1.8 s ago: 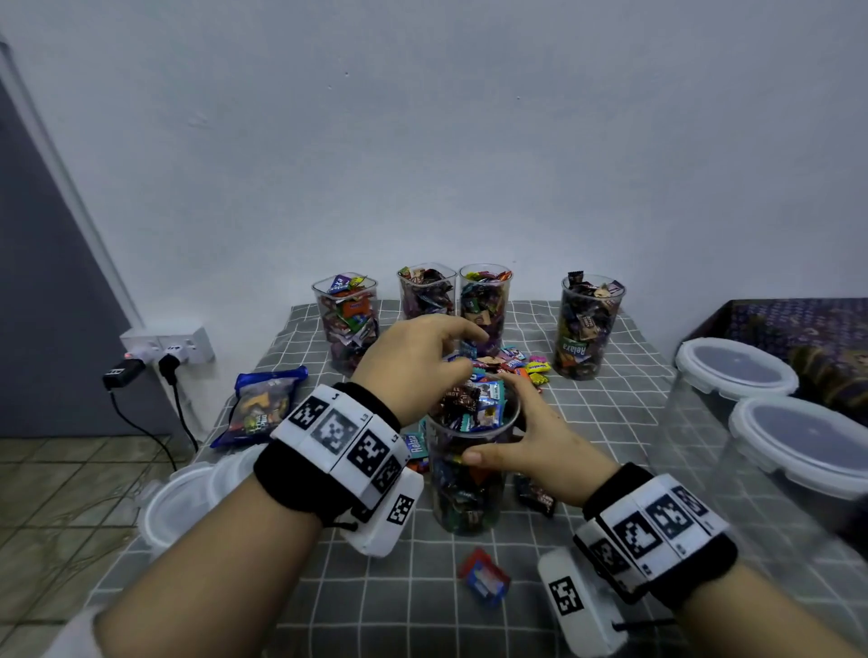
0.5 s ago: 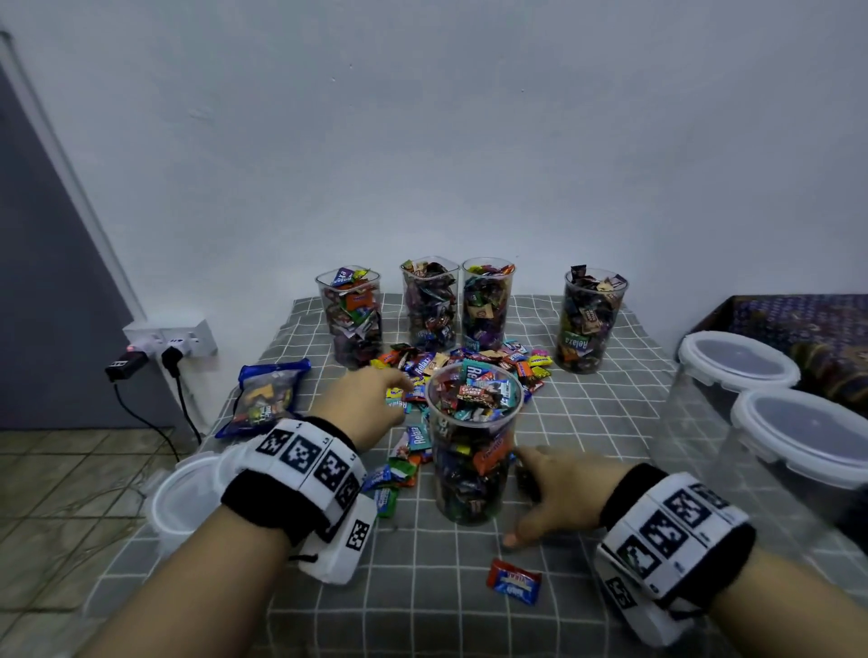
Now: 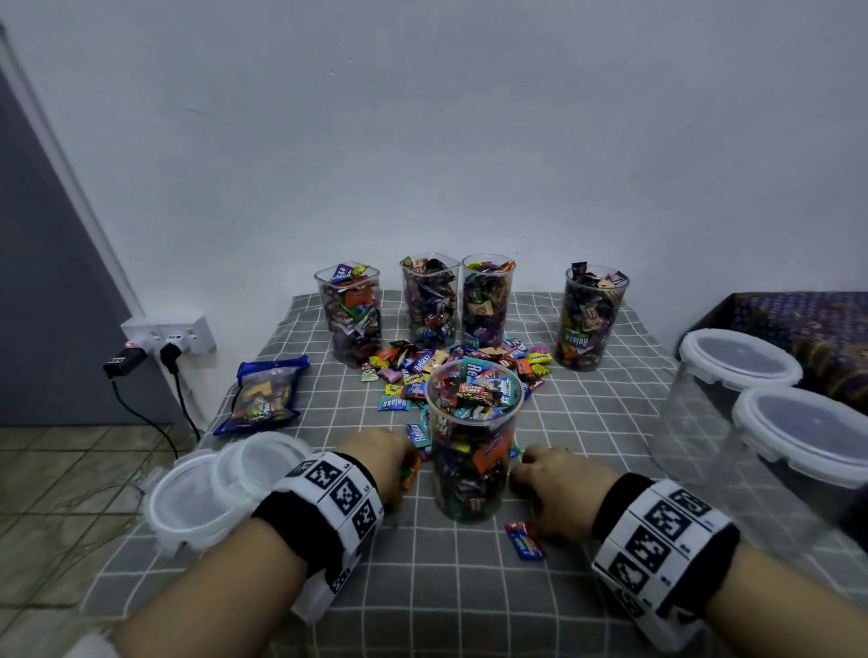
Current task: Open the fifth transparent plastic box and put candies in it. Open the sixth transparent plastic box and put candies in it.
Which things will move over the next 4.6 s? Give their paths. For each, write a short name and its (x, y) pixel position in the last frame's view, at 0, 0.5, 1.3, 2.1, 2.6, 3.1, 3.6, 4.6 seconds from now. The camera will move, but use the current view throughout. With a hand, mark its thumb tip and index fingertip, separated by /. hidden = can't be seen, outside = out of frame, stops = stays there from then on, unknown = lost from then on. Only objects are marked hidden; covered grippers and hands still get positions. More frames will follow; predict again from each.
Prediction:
clear plastic jar full of candies: (472, 442) (472, 442) (472, 442) (473, 444) (471, 443) (472, 441) (497, 421) (591, 358)
red and blue wrapped candy: (525, 541) (530, 518) stops
few candies with orange wrapper: (410, 467) (406, 452) (418, 347) (458, 360) hidden hidden hidden hidden
few dark wrapped candies: (523, 475) (537, 470) (480, 370) hidden hidden hidden hidden hidden
left hand: (393, 498)/(411, 456) (403, 446)/(404, 444) (411, 345)/(420, 339) (475, 353)/(477, 330) (456, 359)/(458, 330) (500, 443)/(458, 361) (522, 408)/(485, 340) (611, 341)/(555, 286)
right hand: (522, 517)/(501, 470) (540, 473)/(525, 468) (463, 370)/(454, 362) (468, 447)/(485, 367) (472, 455)/(490, 379) (531, 499)/(565, 437) (576, 511)/(583, 454) (553, 502)/(590, 448)

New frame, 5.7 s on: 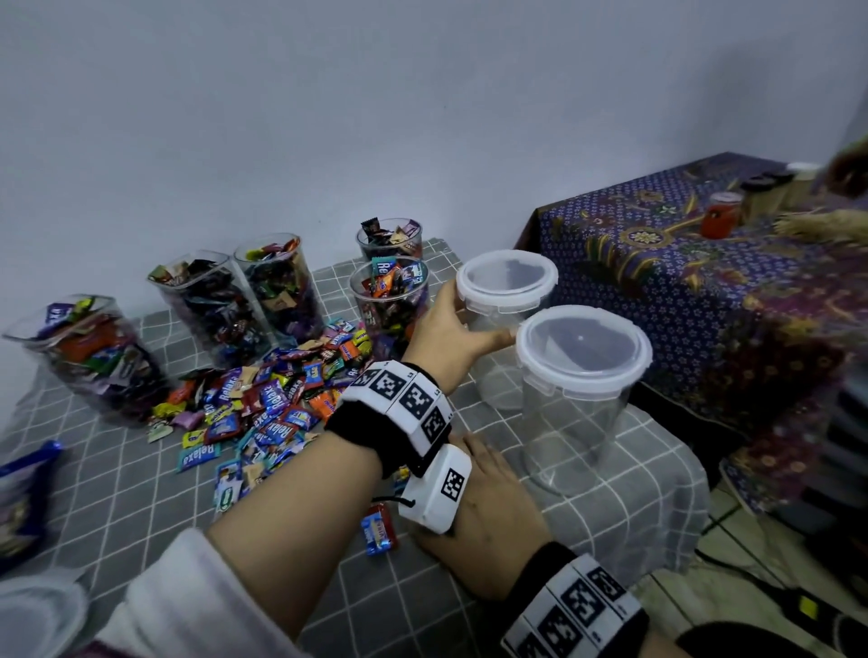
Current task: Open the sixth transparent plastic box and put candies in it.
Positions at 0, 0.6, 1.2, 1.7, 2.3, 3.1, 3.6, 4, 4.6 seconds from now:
clear round plastic jar: (503, 336) (329, 366) (234, 526) (223, 523) (244, 510) (244, 508) (253, 502) (253, 501) (246, 499)
round white clip lid: (506, 278) (296, 282) (203, 443) (199, 443) (225, 434) (224, 432) (213, 434) (194, 413) outside
left hand: (531, 335)/(479, 276) (327, 372)/(289, 276) (225, 546)/(195, 414) (73, 480)/(133, 447) (163, 423)/(166, 472) (164, 434)/(159, 485) (234, 501)/(185, 343) (205, 495)/(175, 348) (40, 629)/outside
right hand: (407, 525)/(421, 446) (395, 529)/(430, 434) (342, 545)/(390, 444) (300, 423)/(321, 381) (198, 397)/(253, 398) (189, 545)/(237, 422) (232, 543)/(235, 425) (224, 544)/(239, 439) (219, 549)/(240, 443)

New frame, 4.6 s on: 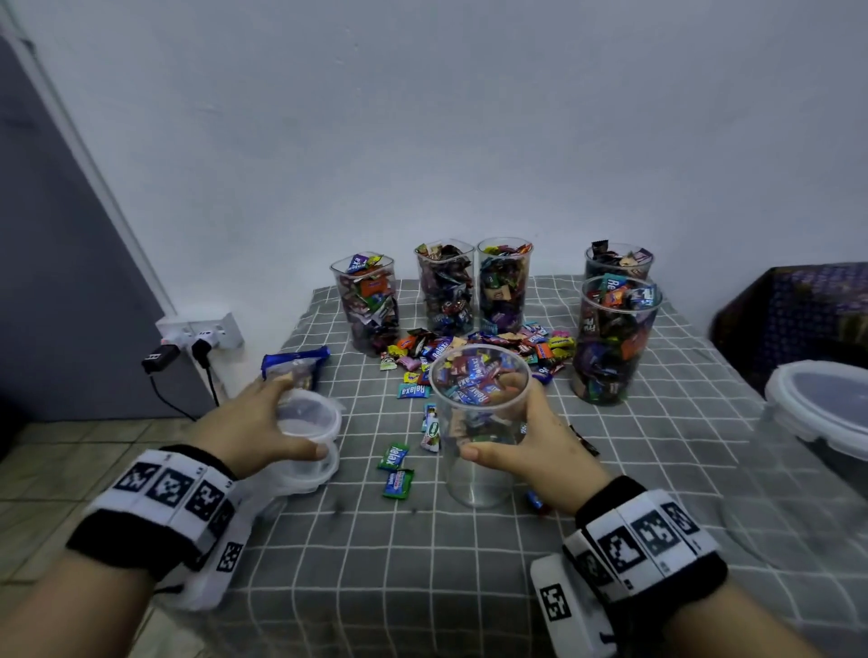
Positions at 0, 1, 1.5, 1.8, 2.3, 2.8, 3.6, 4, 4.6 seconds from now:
handful of wrapped candies: hidden hidden hidden hidden hidden (444, 359) (445, 315) stops
handful of wrapped candies: hidden hidden hidden hidden hidden (500, 353) (512, 299) (490, 333) (477, 472)
left hand: (334, 455)/(302, 378) (427, 373)/(407, 340) (449, 345)/(422, 334) (460, 346)/(424, 326) (461, 352)/(435, 338) (441, 366)/(442, 356) (438, 328)/(443, 325) (437, 331)/(447, 326) (432, 326)/(440, 317)
right hand: (458, 453)/(490, 384) (500, 361)/(532, 338) (496, 327)/(527, 322) (487, 327)/(524, 323) (489, 338)/(511, 345) (498, 355)/(508, 358) (523, 313)/(510, 308) (491, 325)/(487, 336) (462, 395)/(488, 317)

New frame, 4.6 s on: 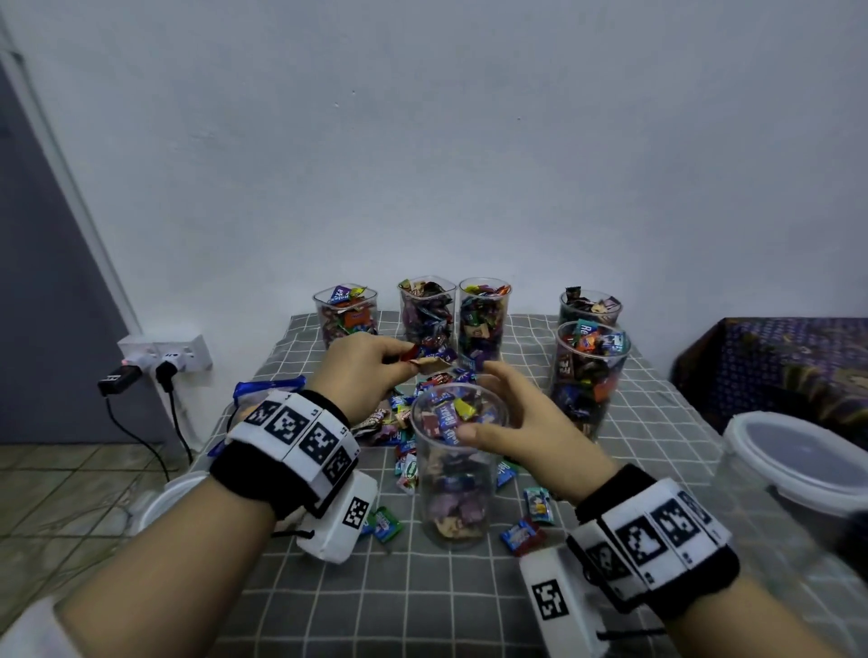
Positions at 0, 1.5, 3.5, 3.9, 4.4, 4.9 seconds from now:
pile of wrapped candies: (441, 411) (441, 411) (454, 399) stops
handful of wrapped candies: hidden hidden hidden hidden (502, 356) (476, 382)
left hand: (417, 363)/(424, 354) (401, 354)/(429, 344) (403, 430)/(399, 424) (403, 419)/(397, 428) (413, 409)/(409, 412) (408, 411)/(403, 416)
right hand: (446, 436)/(472, 358) (470, 500)/(478, 404) (483, 426)/(487, 431) (490, 416)/(492, 425) (512, 362)/(506, 364) (473, 383)/(451, 379)

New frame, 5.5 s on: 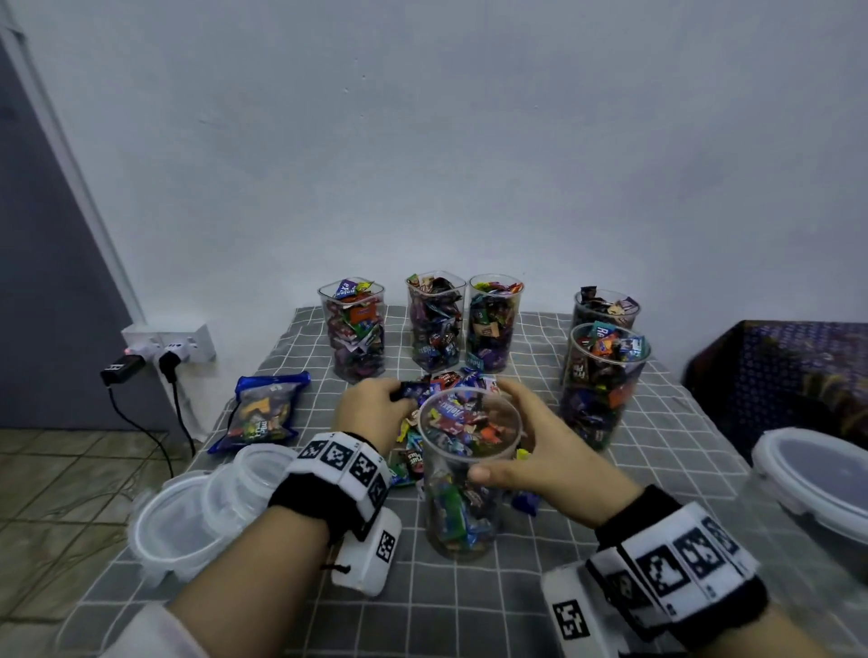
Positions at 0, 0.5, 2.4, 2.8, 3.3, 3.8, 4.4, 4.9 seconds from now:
handful of wrapped candies: (410, 392) (462, 346) hidden hidden hidden hidden hidden hidden
handful of wrapped candies: hidden hidden hidden hidden hidden hidden (511, 361) (483, 385)
left hand: (415, 397)/(412, 396) (462, 370)/(469, 366) (444, 448)/(444, 429) (436, 428)/(430, 429) (436, 452)/(430, 448) (426, 441)/(425, 443) (432, 411)/(426, 412) (427, 404)/(416, 405)
right hand: (457, 479)/(481, 382) (467, 480)/(478, 405) (463, 469)/(453, 417) (477, 438)/(479, 441) (481, 423)/(480, 425) (488, 419)/(489, 424) (509, 371)/(498, 354) (475, 382)/(445, 365)

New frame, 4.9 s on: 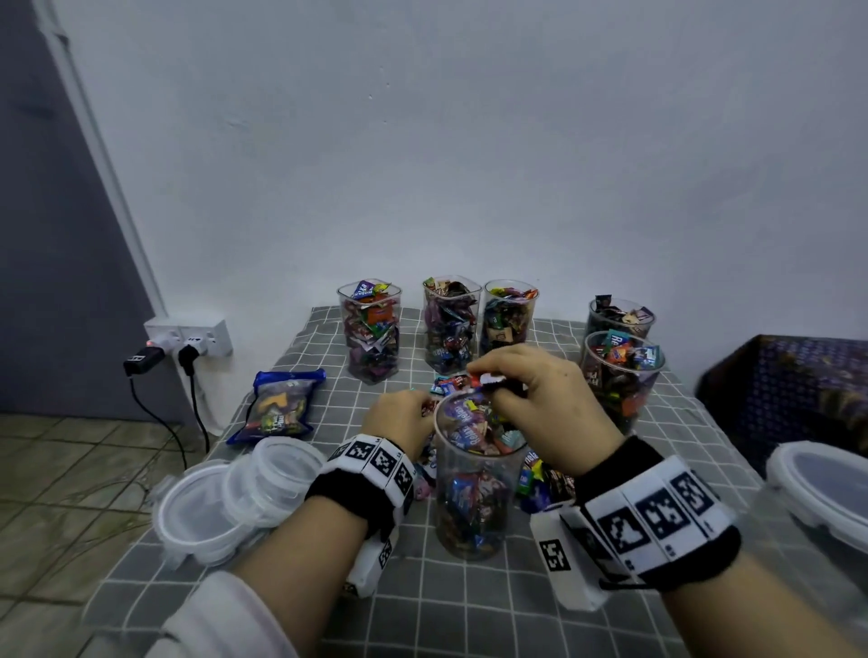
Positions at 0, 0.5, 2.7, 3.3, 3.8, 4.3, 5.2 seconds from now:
handful of wrapped candies: (499, 387) (505, 410) hidden hidden hidden hidden hidden
handful of wrapped candies: hidden hidden hidden hidden (541, 434) (549, 362) (466, 488)
left hand: (441, 405)/(430, 406) (430, 380)/(420, 393) (428, 464)/(423, 449) (429, 445)/(422, 452) (426, 427)/(423, 429) stops
right hand: (492, 384)/(463, 366) (503, 404)/(485, 386) (504, 488)/(491, 459) (506, 463)/(505, 468) (540, 445)/(521, 437) (551, 366)/(541, 362) (487, 407)/(473, 375)

